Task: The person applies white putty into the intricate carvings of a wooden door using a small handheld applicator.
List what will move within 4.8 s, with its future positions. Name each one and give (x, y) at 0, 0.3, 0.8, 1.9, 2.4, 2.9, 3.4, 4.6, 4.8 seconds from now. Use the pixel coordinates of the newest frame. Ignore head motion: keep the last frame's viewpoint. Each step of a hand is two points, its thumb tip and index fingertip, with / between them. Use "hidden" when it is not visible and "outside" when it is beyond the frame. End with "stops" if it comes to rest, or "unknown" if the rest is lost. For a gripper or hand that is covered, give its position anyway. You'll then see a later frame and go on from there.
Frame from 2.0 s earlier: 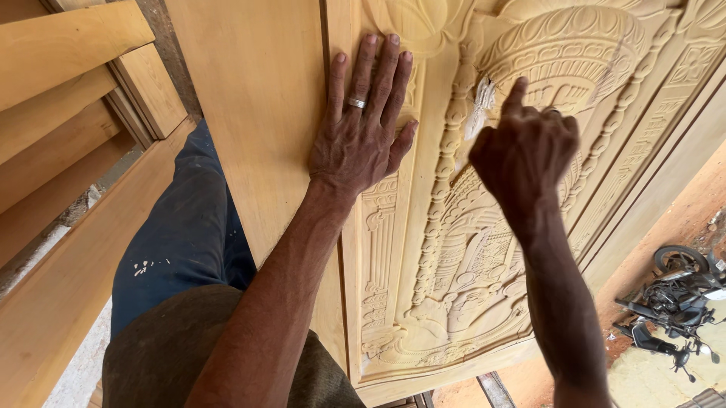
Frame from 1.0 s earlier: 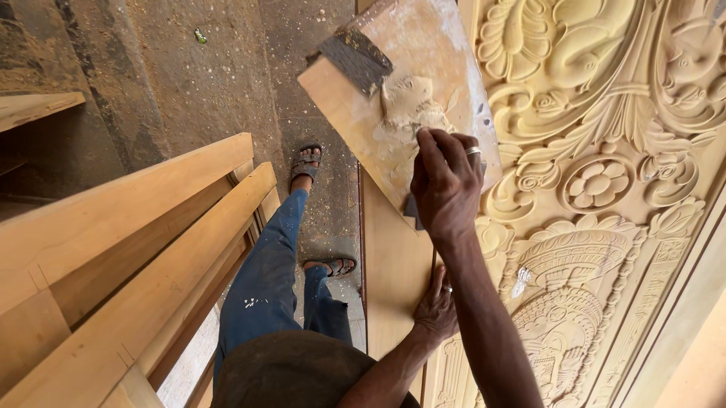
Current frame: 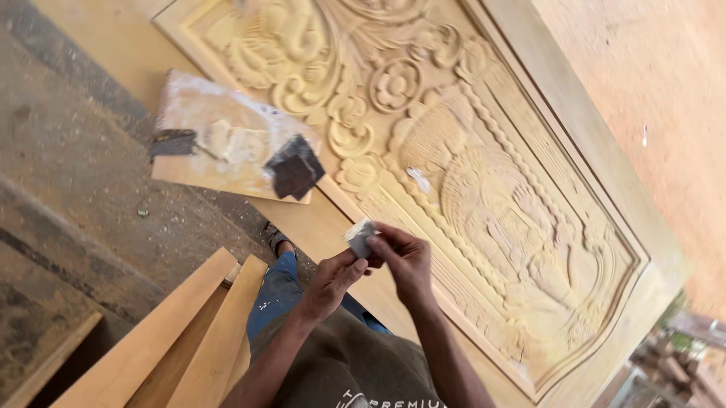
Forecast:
small metal putty blade: (362, 238) (397, 273) (429, 238) (335, 73) (340, 70) (342, 74) (339, 76) (361, 121) (355, 123)
left hand: (361, 265)/(373, 253) (398, 290)/(394, 291) (429, 255)/(410, 260) (338, 83)/(327, 97) (342, 78)/(327, 90) (342, 83)/(325, 95) (341, 86)/(325, 98) (359, 133)/(341, 148) (352, 136)/(335, 152)
right hand: (374, 241)/(373, 227) (401, 285)/(415, 260) (431, 248)/(444, 230) (388, 150)/(408, 145) (390, 150)/(403, 143) (389, 151)/(405, 140) (393, 150)/(408, 142) (394, 164)/(410, 149) (414, 171)/(430, 152)

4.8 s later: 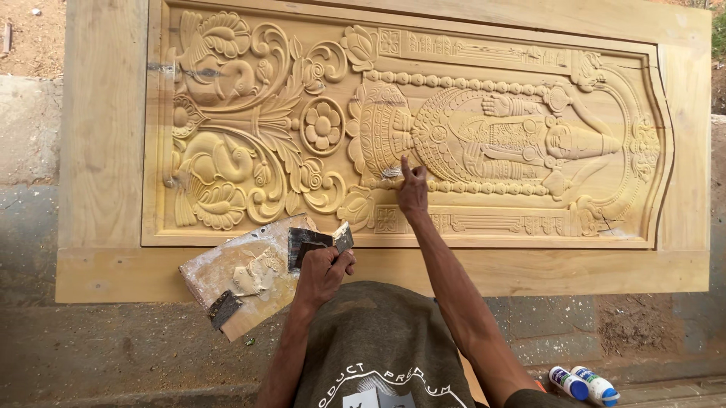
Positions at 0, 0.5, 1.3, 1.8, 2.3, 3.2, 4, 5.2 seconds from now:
small metal putty blade: (343, 238) (372, 225) (320, 188) (323, 182) (318, 187) (323, 182) (405, 157) (377, 151)
left hand: (349, 250)/(351, 262) (377, 238)/(373, 254) (326, 195)/(329, 212) (327, 189)/(330, 206) (324, 193)/(325, 210) (330, 189)/(332, 206) (369, 172)/(362, 189) (353, 181)/(350, 197)
right hand: (404, 180)/(401, 157) (386, 232)/(379, 212) (391, 162)/(387, 146) (383, 172)/(379, 152) (397, 158)/(385, 143) (402, 149)/(388, 141) (402, 158)/(401, 153) (381, 157)/(375, 148)

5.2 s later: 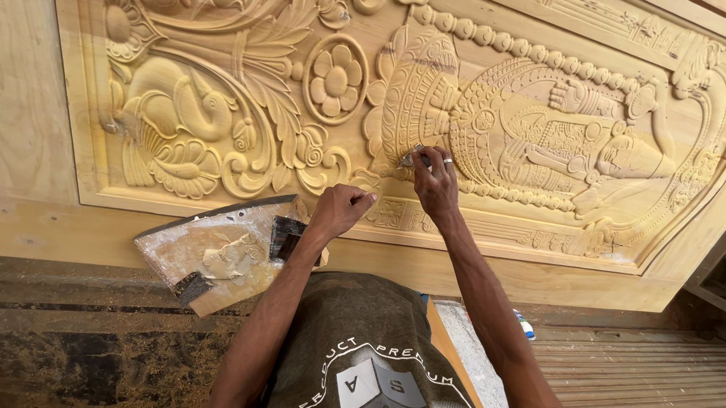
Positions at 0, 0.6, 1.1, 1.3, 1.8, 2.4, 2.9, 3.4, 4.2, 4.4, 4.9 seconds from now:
small metal putty blade: (415, 156) (383, 183) (368, 183) (367, 182) (364, 178) (364, 181) (358, 187) (354, 193) (363, 208) (365, 208) (392, 194)
left hand: (374, 197)/(365, 208) (383, 190)/(387, 190) (370, 188)/(361, 208) (369, 188)/(360, 208) (364, 187)/(362, 197) (364, 188)/(360, 204) (360, 194)/(356, 210) (355, 201)/(353, 214) (364, 215)/(365, 217) (368, 212)/(371, 214) (391, 208)/(383, 214)
right hand: (418, 165)/(414, 153) (394, 188)/(396, 173) (418, 163)/(418, 144) (413, 166)/(413, 149) (427, 162)/(419, 148) (426, 164)/(421, 155) (427, 168)/(419, 152) (430, 165)/(424, 146) (440, 168)/(427, 150) (427, 179)/(421, 165) (393, 211)/(396, 188)

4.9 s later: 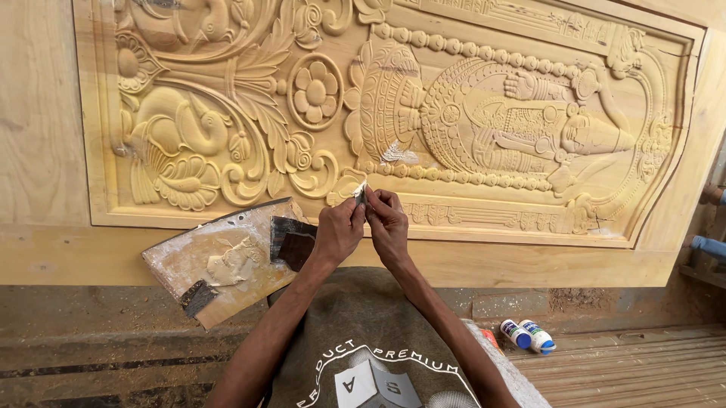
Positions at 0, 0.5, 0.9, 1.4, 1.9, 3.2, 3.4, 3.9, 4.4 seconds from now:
small metal putty blade: (361, 194) (336, 189) (329, 188) (327, 194) (327, 191) (324, 191) (331, 186) (336, 189) (328, 185)
left hand: (361, 205)/(356, 213) (338, 200)/(338, 208) (331, 198)/(332, 204) (330, 203)/(329, 215) (329, 201)/(330, 205) (327, 199)/(328, 205) (332, 198)/(332, 208) (336, 196)/(337, 200) (330, 195)/(331, 204)
right hand: (365, 209)/(363, 187) (390, 178)/(390, 159) (379, 184)/(379, 158) (393, 178)/(382, 160) (407, 160)/(394, 146) (420, 152)/(407, 137) (407, 155)/(401, 143) (417, 158)/(406, 139) (417, 153)/(408, 140)

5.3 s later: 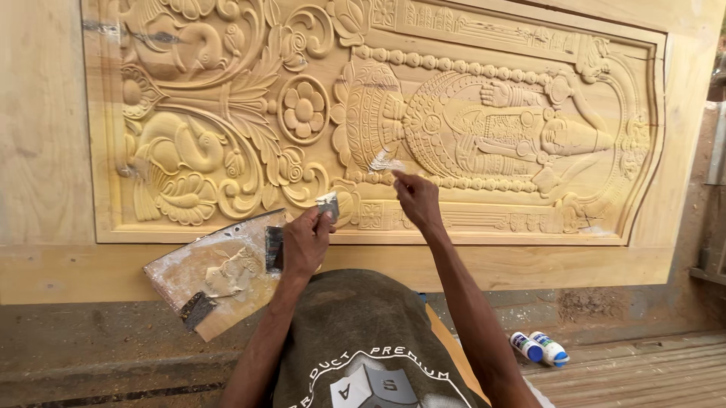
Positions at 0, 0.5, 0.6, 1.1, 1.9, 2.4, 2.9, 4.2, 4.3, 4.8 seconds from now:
small metal putty blade: (328, 206) (368, 244) (372, 244) (327, 243) (300, 190) (296, 198) (306, 215) (299, 216) (296, 214) (292, 209)
left hand: (331, 212)/(332, 216) (369, 256)/(367, 255) (369, 258)/(365, 260) (329, 253)/(330, 253) (302, 198)/(303, 199) (299, 209)/(300, 207) (310, 226)/(309, 237) (303, 225)/(304, 233) (300, 224)/(302, 230) (296, 218)/(297, 217)
right hand: (396, 183)/(394, 170) (380, 257)/(371, 240) (386, 258)/(378, 244) (381, 191)/(379, 180) (375, 189)/(368, 174) (371, 194)/(365, 183) (380, 184)/(374, 170) (361, 189)/(368, 168) (357, 188)/(367, 165) (376, 192)/(374, 169)

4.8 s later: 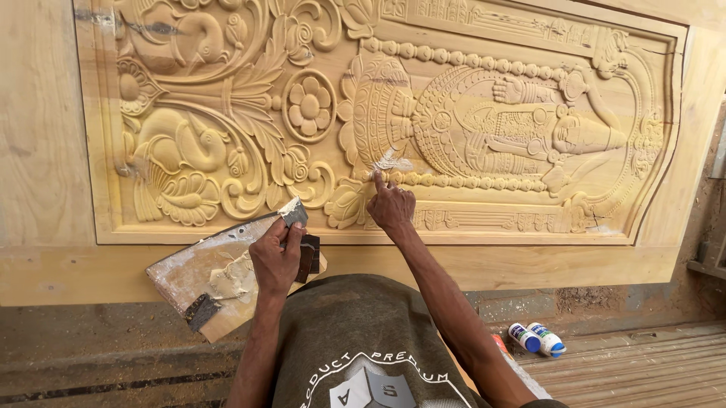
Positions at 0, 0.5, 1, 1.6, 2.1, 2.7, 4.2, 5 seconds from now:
small metal putty blade: (294, 213) (300, 224) (371, 253) (416, 242) (412, 238) (412, 231) (360, 214) (373, 190)
left hand: (298, 223)/(298, 221) (304, 235)/(305, 240) (370, 266)/(366, 268) (422, 260)/(424, 261) (415, 246)/(418, 243) (414, 239)/(416, 241) (363, 224)/(364, 227) (375, 198)/(374, 196)
right hand: (379, 193)/(377, 170) (383, 191)/(389, 175) (387, 197)/(381, 181) (432, 242)/(421, 234) (440, 178)/(429, 154) (447, 193)/(443, 177) (409, 162)/(400, 152) (377, 98)/(364, 85)

